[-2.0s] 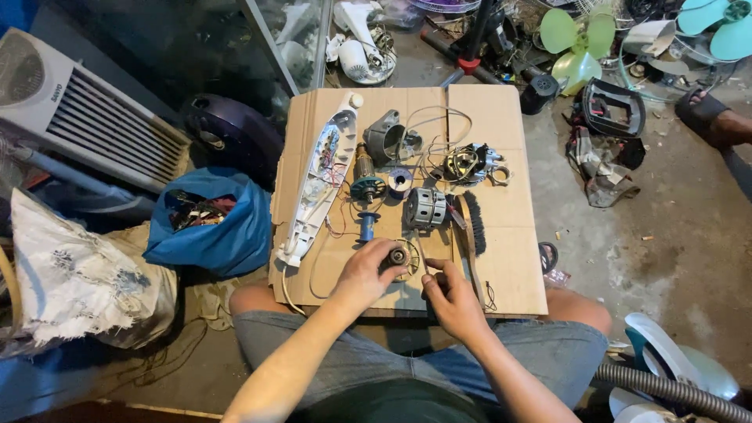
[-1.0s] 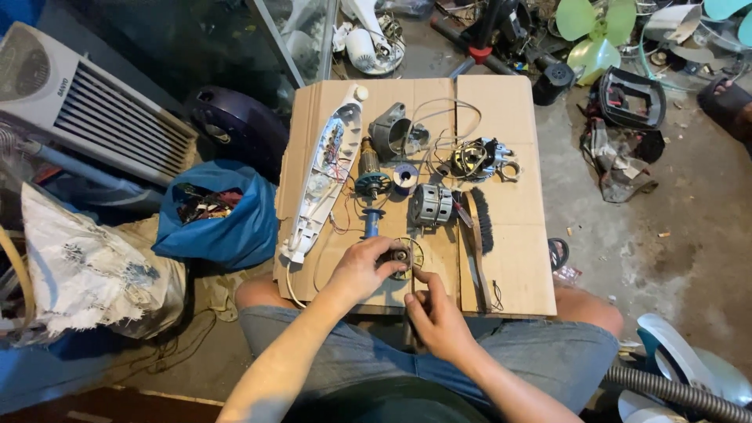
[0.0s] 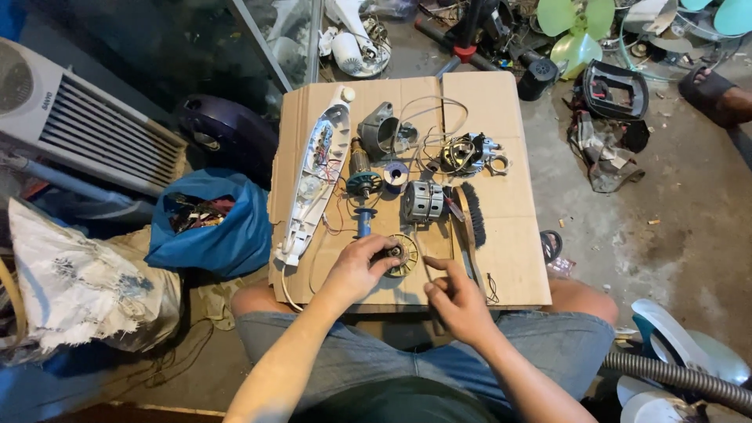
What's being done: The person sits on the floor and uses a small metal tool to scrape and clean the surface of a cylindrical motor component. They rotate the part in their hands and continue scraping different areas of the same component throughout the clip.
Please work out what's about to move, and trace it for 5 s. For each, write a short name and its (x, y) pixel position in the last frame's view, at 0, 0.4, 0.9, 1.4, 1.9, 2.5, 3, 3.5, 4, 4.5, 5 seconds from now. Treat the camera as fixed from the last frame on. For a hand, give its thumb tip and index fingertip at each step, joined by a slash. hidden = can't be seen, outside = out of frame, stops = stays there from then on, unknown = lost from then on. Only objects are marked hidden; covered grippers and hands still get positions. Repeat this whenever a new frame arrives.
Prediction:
thin metal scraping tool: (428, 275) (416, 277) (415, 279) (411, 274) (415, 279) (411, 262) (408, 257) (443, 246) (417, 259) (415, 261) (408, 251)
right hand: (429, 286)/(425, 263) (414, 299)/(413, 273) (413, 299)/(411, 269) (410, 291)/(408, 263) (419, 309)/(415, 276) (401, 272)/(401, 251) (407, 276)/(406, 255) (436, 261)/(441, 239) (419, 265)/(411, 255) (417, 272)/(417, 273) (411, 261)/(412, 265)

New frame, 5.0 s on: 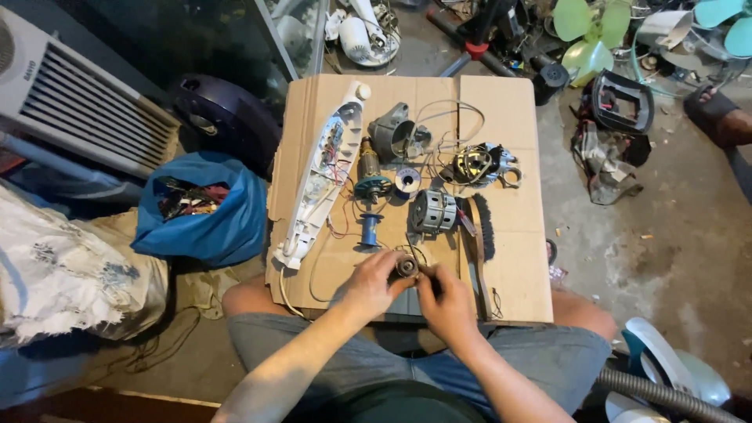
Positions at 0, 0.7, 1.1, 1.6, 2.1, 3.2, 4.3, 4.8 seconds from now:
thin metal scraping tool: (419, 267) (423, 289) (426, 288) (432, 277) (428, 288) (425, 283) (424, 270) (421, 270)
right hand: (423, 278)/(423, 282) (422, 295)/(426, 310) (426, 298)/(425, 303) (437, 287)/(434, 284) (434, 305)/(438, 314) (426, 297)/(431, 304) (431, 282)/(426, 260) (423, 281)/(417, 265)

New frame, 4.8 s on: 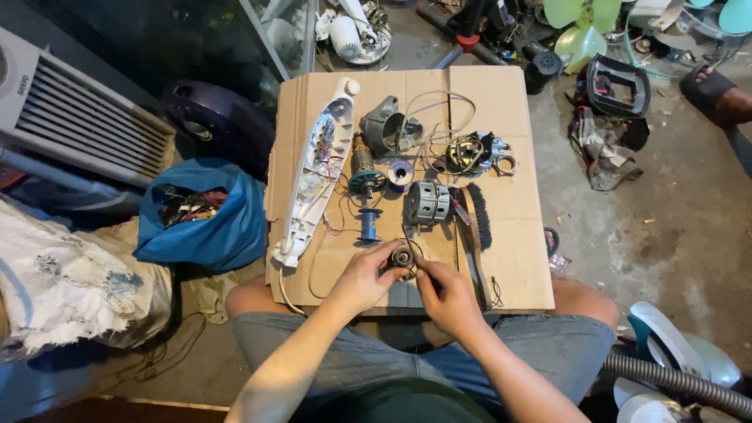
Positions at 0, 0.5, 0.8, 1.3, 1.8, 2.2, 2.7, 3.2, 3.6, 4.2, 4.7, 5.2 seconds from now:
thin metal scraping tool: (417, 263) (421, 279) (438, 274) (417, 264) (418, 264) (448, 253) (435, 269) (425, 273) (424, 290) (424, 273) (420, 269) (426, 282)
right hand: (419, 274)/(414, 258) (421, 296)/(418, 280) (434, 298)/(437, 266) (423, 286)/(415, 261) (423, 284)/(413, 262) (445, 266)/(443, 247) (435, 287)/(436, 254) (429, 292)/(425, 263) (422, 312)/(423, 282) (423, 284)/(420, 269) (420, 277)/(413, 261) (424, 296)/(419, 280)

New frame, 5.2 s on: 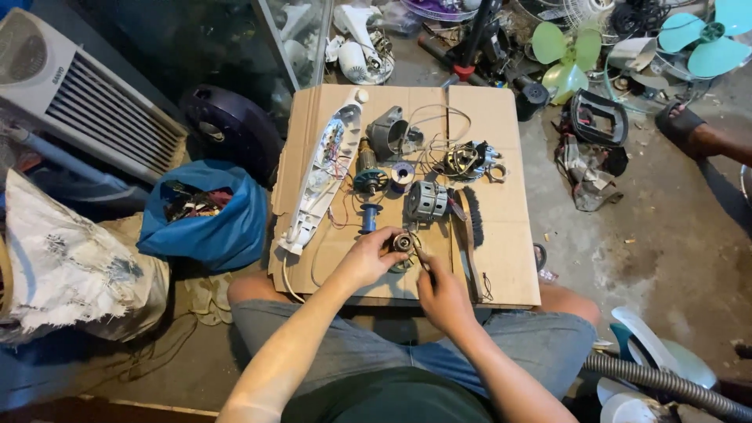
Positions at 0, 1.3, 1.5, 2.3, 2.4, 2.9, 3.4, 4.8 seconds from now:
thin metal scraping tool: (422, 262) (438, 269) (425, 262) (423, 268) (423, 260) (420, 252) (420, 250) (417, 242)
right hand: (420, 274)/(416, 260) (445, 290)/(436, 271) (428, 277)/(422, 259) (424, 281)/(418, 269) (418, 270)/(417, 257) (415, 258)/(412, 249) (419, 259)/(415, 247) (422, 249)/(416, 240)

